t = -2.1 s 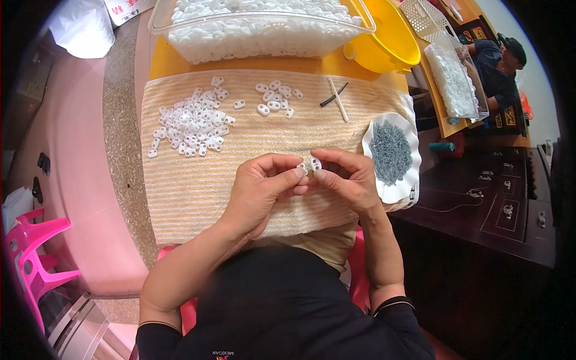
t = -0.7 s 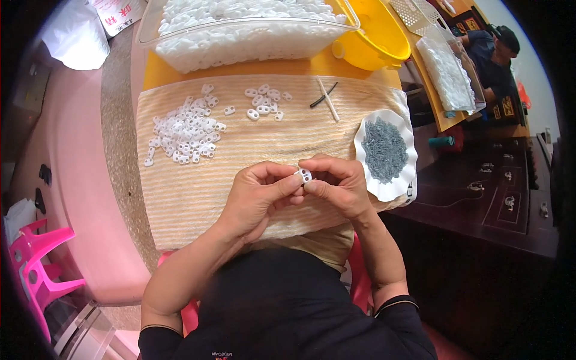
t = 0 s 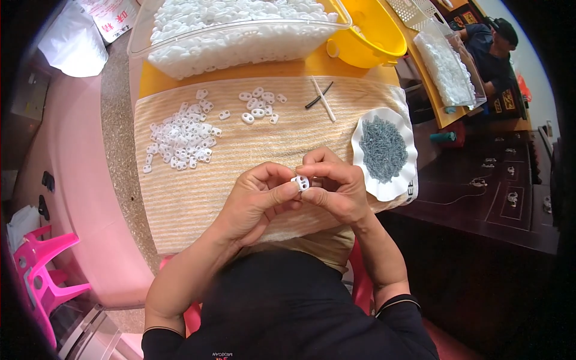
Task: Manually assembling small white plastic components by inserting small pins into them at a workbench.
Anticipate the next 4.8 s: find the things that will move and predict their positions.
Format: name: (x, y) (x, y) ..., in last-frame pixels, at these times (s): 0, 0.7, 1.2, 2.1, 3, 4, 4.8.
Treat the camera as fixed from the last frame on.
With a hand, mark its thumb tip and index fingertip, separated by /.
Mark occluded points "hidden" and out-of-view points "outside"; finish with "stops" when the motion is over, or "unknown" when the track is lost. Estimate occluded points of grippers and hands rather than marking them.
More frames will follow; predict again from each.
white oval plastic shell: (302, 183) (298, 198) (298, 192) (420, 38) hidden hidden hidden
small white plastic insert: (296, 182) (295, 197) (294, 191) hidden hidden hidden hidden
small white plastic insert: (274, 118) (274, 118) (274, 118) (274, 118) hidden (289, 162) (292, 166)
left hand: (293, 183)/(292, 177) (295, 200)/(284, 197) (292, 193)/(283, 190) (288, 180)/(286, 181) (284, 168)/(280, 171) (279, 164)/(281, 165) (284, 168)/(286, 169)
right hand: (303, 196)/(297, 169) (298, 211)/(294, 185) (297, 208)/(295, 182) (417, 40)/(419, 33) (281, 120)/(283, 109) (301, 185)/(299, 168) (362, 180)/(372, 166)

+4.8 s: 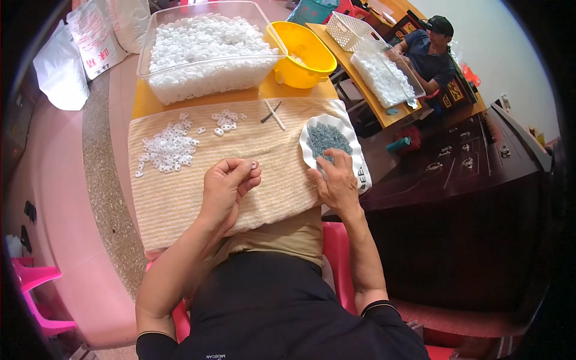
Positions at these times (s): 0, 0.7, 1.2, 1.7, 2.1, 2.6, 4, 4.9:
small white plastic insert: (255, 165) (258, 168) (259, 169) (262, 172) (264, 173) (265, 175) (267, 177) hidden
small grey metal pin: hidden hidden hidden hidden (339, 175) (341, 175) (342, 172) (300, 185)
left hand: (249, 162)/(250, 164) (252, 165)/(253, 167) (254, 167)/(255, 169) (255, 168)/(255, 170) (258, 171)/(257, 172) (259, 171)/(258, 172) (261, 174)/(260, 175) (281, 188)/(281, 186)
right hand: (314, 171)/(321, 160) (317, 175)/(320, 168) (320, 177)/(321, 173) (331, 168)/(332, 163) (331, 169)/(332, 162) (330, 167)/(332, 166) (333, 161)/(333, 157) (310, 176)/(308, 167)

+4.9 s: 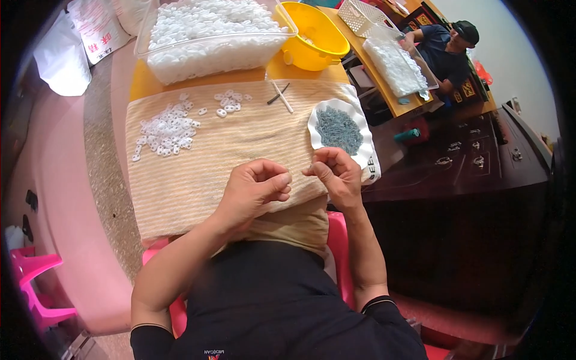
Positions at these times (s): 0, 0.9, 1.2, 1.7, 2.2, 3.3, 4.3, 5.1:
small grey metal pin: (306, 172) (292, 173) hidden hidden hidden hidden hidden hidden
right hand: (317, 163)/(316, 153) (297, 175)/(297, 172) (297, 173)/(291, 182) (294, 174)/(289, 176) (291, 174)/(284, 177) stops

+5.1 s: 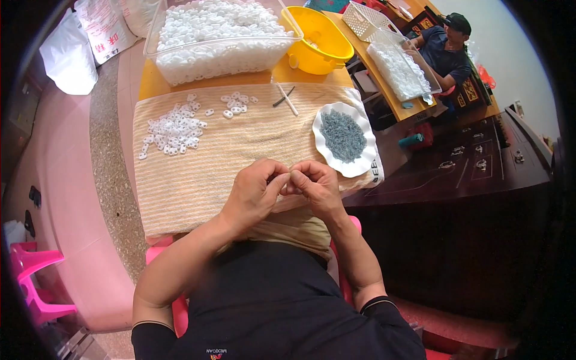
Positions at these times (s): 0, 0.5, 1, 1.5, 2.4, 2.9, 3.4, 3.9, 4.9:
small white plastic insert: hidden hidden hidden (290, 185) (280, 164) (276, 165) (278, 166) (278, 169) (280, 171)
left hand: (286, 176)/(284, 174) (285, 173)/(284, 176) (286, 170)/(286, 175) (288, 173)/(291, 178) (276, 165)/(278, 161) (276, 167)/(275, 163) (275, 166)/(278, 163) (277, 169)/(277, 166) (279, 169)/(282, 168)
right hand: (294, 173)/(289, 174) (295, 172)/(292, 171) (324, 158)/(323, 149) (295, 177)/(292, 173) (291, 161)/(288, 159) (286, 164)/(283, 163) (286, 165)/(281, 165) (284, 167)/(281, 169) (287, 170)/(285, 170)

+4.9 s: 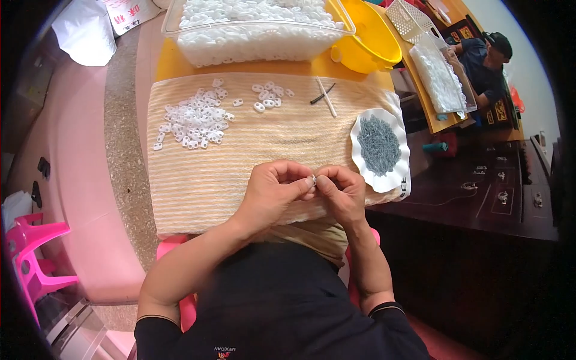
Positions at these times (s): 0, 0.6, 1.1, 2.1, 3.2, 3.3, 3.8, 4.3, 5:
small white plastic insert: (312, 180) (311, 172) (308, 163) (293, 150) (292, 151) (293, 151) (293, 154) stops
small grey metal pin: (315, 178) (314, 170) (313, 159) (297, 145) (293, 144) (293, 144) (296, 149) hidden hidden
white oval plastic shell: (268, 103) (268, 103) (268, 103) (301, 134) (298, 149) (300, 149) (304, 146) (304, 148) (300, 152)
left hand: (311, 179)/(314, 176) (309, 174)/(311, 169) (303, 164)/(306, 156) (289, 152)/(289, 145) stops
right hand: (319, 178)/(315, 177) (320, 172)/(313, 168) (288, 116)/(284, 106) (309, 133)/(301, 125) (304, 158)/(295, 144) (304, 157)/(297, 142) (309, 155)/(302, 140) (308, 158)/(301, 142) (304, 163)/(297, 147)

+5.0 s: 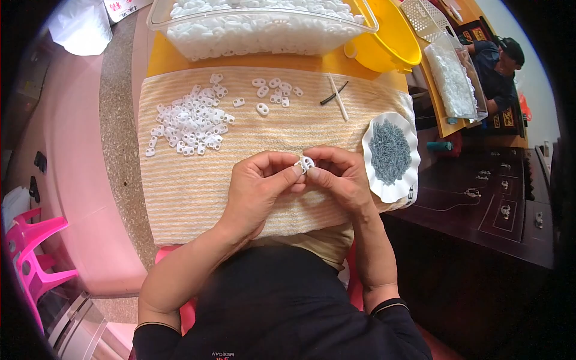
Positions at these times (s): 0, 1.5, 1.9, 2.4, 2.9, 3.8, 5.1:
white oval plastic shell: (308, 163) (311, 168) (312, 175) (314, 179) (322, 171) hidden hidden
small white plastic insert: (285, 102) (285, 102) (285, 102) (285, 102) (285, 102) (285, 102) (313, 175)
left hand: (297, 168)/(300, 161) (303, 169)/(301, 167) (306, 177)/(299, 177) (309, 178)/(305, 179) (309, 173)/(307, 175) (300, 162)/(297, 166) (305, 172)/(307, 160)
right hand: (311, 172)/(304, 154) (312, 178)/(306, 158) (312, 187)/(306, 167) (314, 192)/(307, 170) (321, 178)/(321, 170) (292, 105)/(292, 98) (369, 180)/(373, 173)

